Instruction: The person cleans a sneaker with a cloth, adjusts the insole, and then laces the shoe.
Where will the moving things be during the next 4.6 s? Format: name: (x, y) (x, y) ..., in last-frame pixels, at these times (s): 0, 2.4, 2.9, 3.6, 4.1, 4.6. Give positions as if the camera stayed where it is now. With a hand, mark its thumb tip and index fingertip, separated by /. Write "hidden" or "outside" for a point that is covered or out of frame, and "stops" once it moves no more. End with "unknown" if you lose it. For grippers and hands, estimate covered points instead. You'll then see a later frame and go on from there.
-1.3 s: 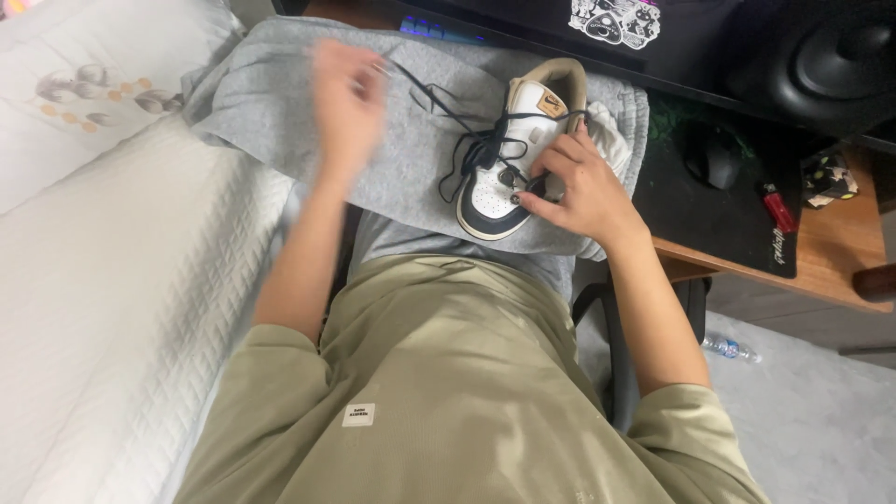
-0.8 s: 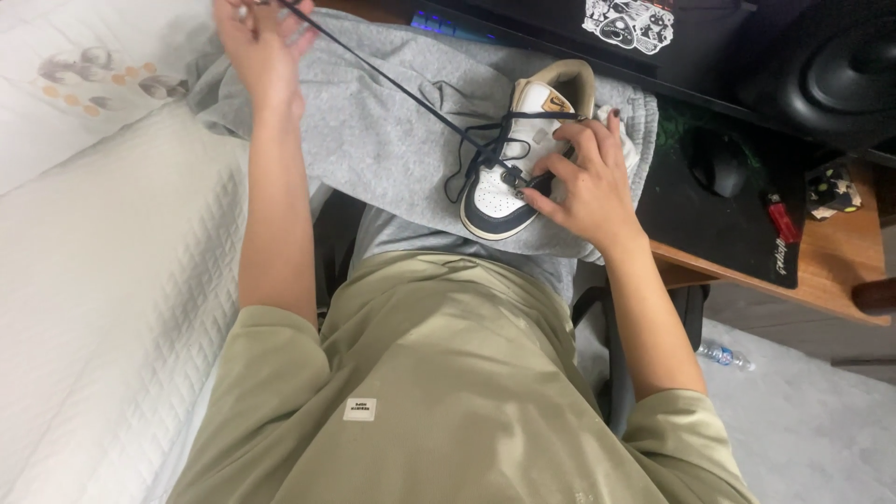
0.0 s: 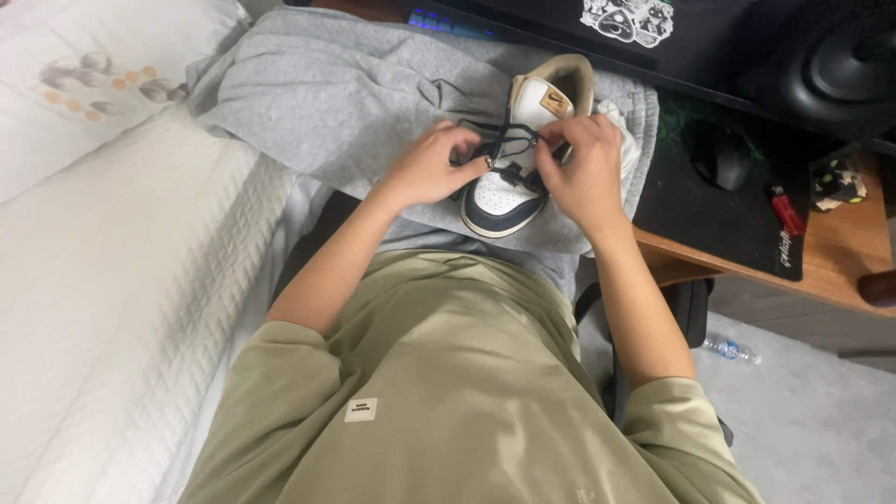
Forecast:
white and navy sneaker: (526, 147) (467, 140) (478, 146) (473, 143) (517, 119) (518, 160)
dark navy shoelace: (501, 148) (443, 99) (454, 90) (444, 88) (444, 88) (480, 103)
crumpled white cloth: (624, 143) (624, 143) (592, 157) (620, 136) (633, 141) (633, 141)
left hand: (484, 166)/(477, 146) outside/(413, 10) (464, 101)/(456, 99) (514, 130)/(493, 128) (512, 96)/(501, 76) (421, 5)/(415, 7)
right hand: (537, 148)/(540, 139) (481, 137)/(515, 126) (598, 174)/(583, 149) (626, 136)/(613, 104) (555, 156)/(570, 173) (569, 165)/(579, 168)

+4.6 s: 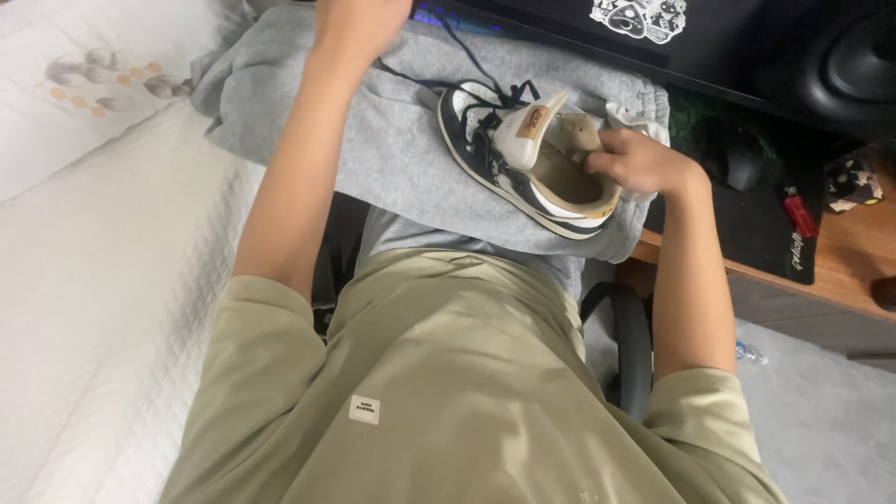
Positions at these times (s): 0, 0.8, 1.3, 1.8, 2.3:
white and navy sneaker: (525, 160) (521, 162) (513, 153) (507, 147) (509, 146)
dark navy shoelace: (487, 101) (508, 98) (479, 97) (487, 89) (495, 85)
left hand: (428, 1)/(422, 4) (486, 109)/(506, 106) (466, 108)/(492, 88) (464, 101)/(464, 93) (483, 96)/(491, 64)
right hand: (577, 165)/(587, 168) (548, 139)/(538, 130) (527, 105)/(516, 111) (517, 146)/(533, 126) (515, 143)/(532, 123)

